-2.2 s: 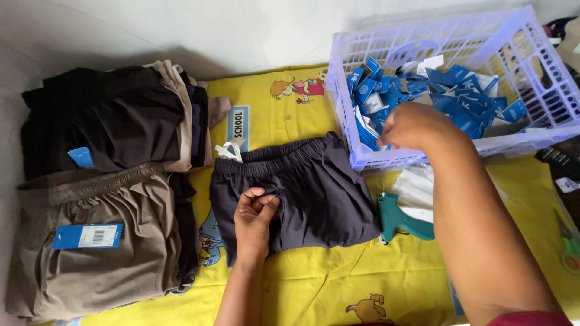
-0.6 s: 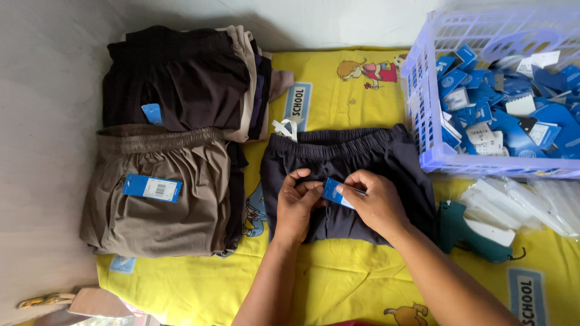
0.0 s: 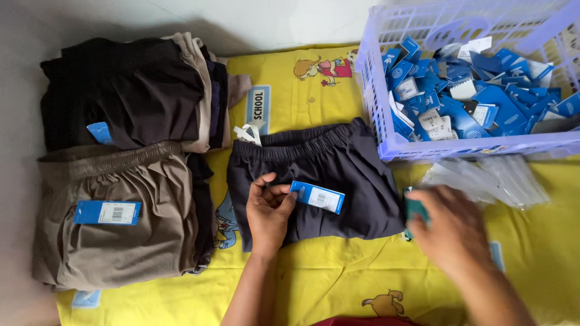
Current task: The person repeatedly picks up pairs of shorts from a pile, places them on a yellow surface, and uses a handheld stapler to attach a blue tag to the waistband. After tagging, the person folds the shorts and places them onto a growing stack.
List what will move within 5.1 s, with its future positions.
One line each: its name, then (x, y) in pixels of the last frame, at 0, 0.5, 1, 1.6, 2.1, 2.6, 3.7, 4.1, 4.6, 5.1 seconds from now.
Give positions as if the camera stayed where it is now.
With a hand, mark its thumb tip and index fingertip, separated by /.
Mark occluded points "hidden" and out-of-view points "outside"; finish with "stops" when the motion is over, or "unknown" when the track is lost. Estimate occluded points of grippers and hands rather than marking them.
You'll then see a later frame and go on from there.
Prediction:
blue tag with barcode label: (317, 197) (318, 197) (309, 189) (306, 188) hidden hidden (313, 191) (319, 197) (318, 192) (318, 192)
green tagging gun: (417, 211) (451, 221) (327, 213) (323, 212) (323, 208) (324, 205) (331, 212) (369, 218) (448, 220) (443, 213)
left hand: (295, 199)/(275, 183) (295, 199)/(275, 184) (301, 199)/(279, 180) (302, 199)/(279, 177) (296, 202)/(272, 167) (298, 216)/(269, 167) (305, 206)/(263, 169) (301, 203)/(259, 169) (262, 202)/(224, 184) (262, 198)/(256, 192)
right hand: (418, 222)/(412, 199) (454, 245)/(462, 204) (338, 215)/(326, 199) (338, 209)/(324, 199) (338, 209)/(324, 194) (330, 205)/(326, 193) (341, 209)/(330, 198) (376, 215)/(366, 201) (456, 248)/(458, 208) (363, 198)/(394, 167)

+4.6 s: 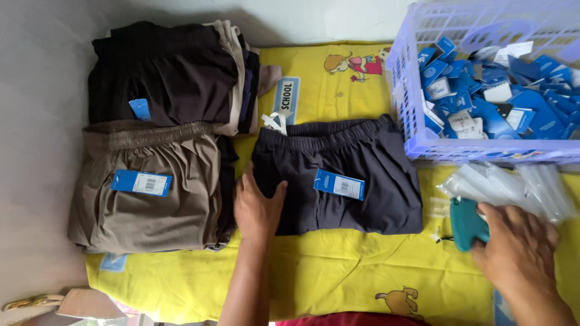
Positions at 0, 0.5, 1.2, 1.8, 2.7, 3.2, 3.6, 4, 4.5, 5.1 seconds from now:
dark navy shorts with white drawstring: (337, 177) (334, 177) (304, 190) (151, 173) (159, 180) hidden hidden hidden hidden hidden
blue tag with barcode label: (340, 185) (340, 185) (278, 189) (107, 185) (146, 201) hidden hidden hidden hidden hidden
left hand: (284, 189)/(249, 168) (285, 185)/(279, 179) (205, 203)/(205, 175) (69, 195)/(18, 174) (154, 184)/(117, 151) unknown
right hand: (475, 254)/(482, 214) (384, 194)/(419, 166) (346, 210)/(357, 165) (198, 217)/(212, 185) (167, 198)/(164, 154) (276, 216)/(276, 205) (424, 258)/(430, 229) outside outside unknown

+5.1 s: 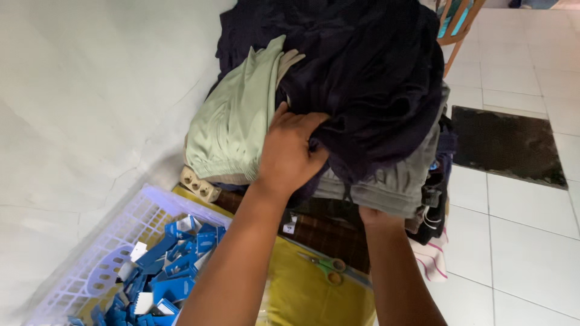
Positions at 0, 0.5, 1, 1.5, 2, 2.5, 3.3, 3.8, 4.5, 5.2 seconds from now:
light green shorts: (236, 118) (236, 118) (215, 162) (186, 60) (303, 103) (310, 106) (322, 206) (315, 279) (328, 248) (324, 272)
khaki shorts: (288, 63) (288, 63) (218, 101) (176, 5) (369, 37) (387, 26) (258, 75) (341, 192) (232, 249) (221, 275)
bundle of dark and grey shorts: (372, 109) (374, 122) (361, 137) (360, 132) (383, 164) (391, 157) (476, 288) outside (362, 325) outside
left hand: (322, 151)/(332, 122) (320, 166)/(322, 138) (240, 147)/(214, 154) (260, 42)/(250, 36) (263, 117)/(266, 126) (311, 108)/(288, 86) (234, 161)/(260, 146) (304, 292)/(285, 323) (336, 246)/(313, 212) (329, 277)/(311, 243)
right hand: (398, 157)/(390, 143) (379, 141)/(406, 107) (385, 132)/(433, 107) (398, 133)/(419, 121) (385, 208)/(386, 226) (409, 116)/(429, 105) (294, 192)/(310, 207) (331, 209)/(347, 206) (377, 270)/(372, 261) (329, 226)/(317, 216)

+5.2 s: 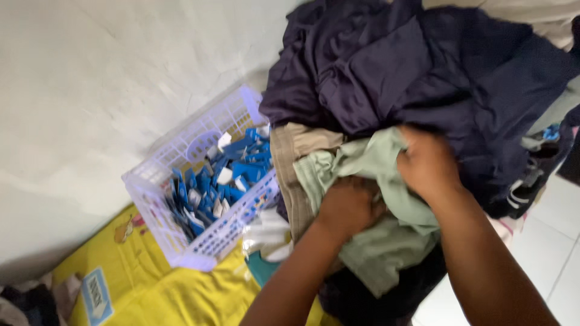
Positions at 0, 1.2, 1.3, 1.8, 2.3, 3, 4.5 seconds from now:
light green shorts: (381, 204) (347, 224) (321, 262) outside (122, 323) (143, 321) outside
left hand: (386, 207)/(379, 172) (293, 259)/(297, 243) (239, 306)/(248, 291) outside outside outside outside
right hand: (402, 163)/(393, 151) (378, 288)/(345, 261) (366, 311)/(323, 297) (202, 324)/(187, 303) (143, 274)/(137, 266) (145, 280)/(131, 266) outside

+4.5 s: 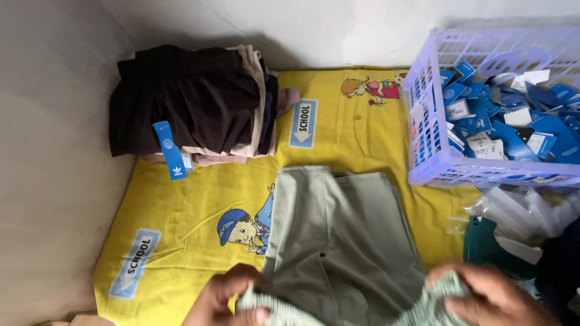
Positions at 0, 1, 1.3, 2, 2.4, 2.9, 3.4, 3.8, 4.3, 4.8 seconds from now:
light green shorts: (343, 249) (336, 225) (334, 206) (342, 203) stops
left hand: (272, 310)/(275, 294) (277, 195)/(269, 180) (270, 176)/(259, 166) (315, 231)/(317, 227) (326, 237)/(320, 222) (330, 242)/(316, 220) (329, 236)/(317, 219) (335, 226)/(335, 221) (343, 226)/(340, 229) (332, 220)/(329, 226)
right hand: (444, 299)/(426, 291) (379, 205)/(373, 187) (391, 171)/(386, 161) (344, 231)/(345, 221) (332, 229)/(330, 224) (330, 233)/(330, 231) (337, 228)/(336, 226) (342, 226)/(344, 226) (411, 194)/(412, 196) (450, 160)/(461, 163)

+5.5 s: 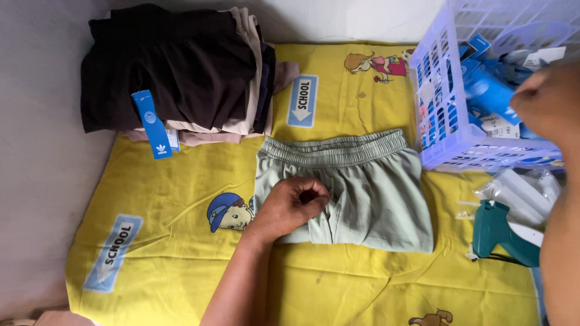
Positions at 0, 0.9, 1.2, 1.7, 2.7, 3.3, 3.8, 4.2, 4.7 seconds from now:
green tagging gun: (501, 235) (501, 235) (501, 235) (501, 235) (496, 233) (365, 237) (354, 237) (350, 236) (349, 237)
blue tag with white logos: (489, 91) (349, 210) (350, 214) (346, 207) (355, 206) (358, 196) (358, 197) (362, 198) (366, 203)
left hand: (324, 207)/(327, 209) (326, 202)/(330, 202) (325, 202)/(329, 204) (329, 222)/(330, 211) (327, 207)/(326, 203) (330, 202)/(330, 201) (335, 204)/(333, 204) (335, 206)/(336, 204) (335, 210)/(338, 208)
right hand: (516, 100)/(514, 107) (360, 217)/(358, 207) (355, 217)/(355, 210) (344, 212)/(350, 206) (508, 257)/(513, 205) (392, 243)/(362, 211) (379, 237)/(351, 213) (370, 242)/(350, 212) (366, 232)/(351, 214)

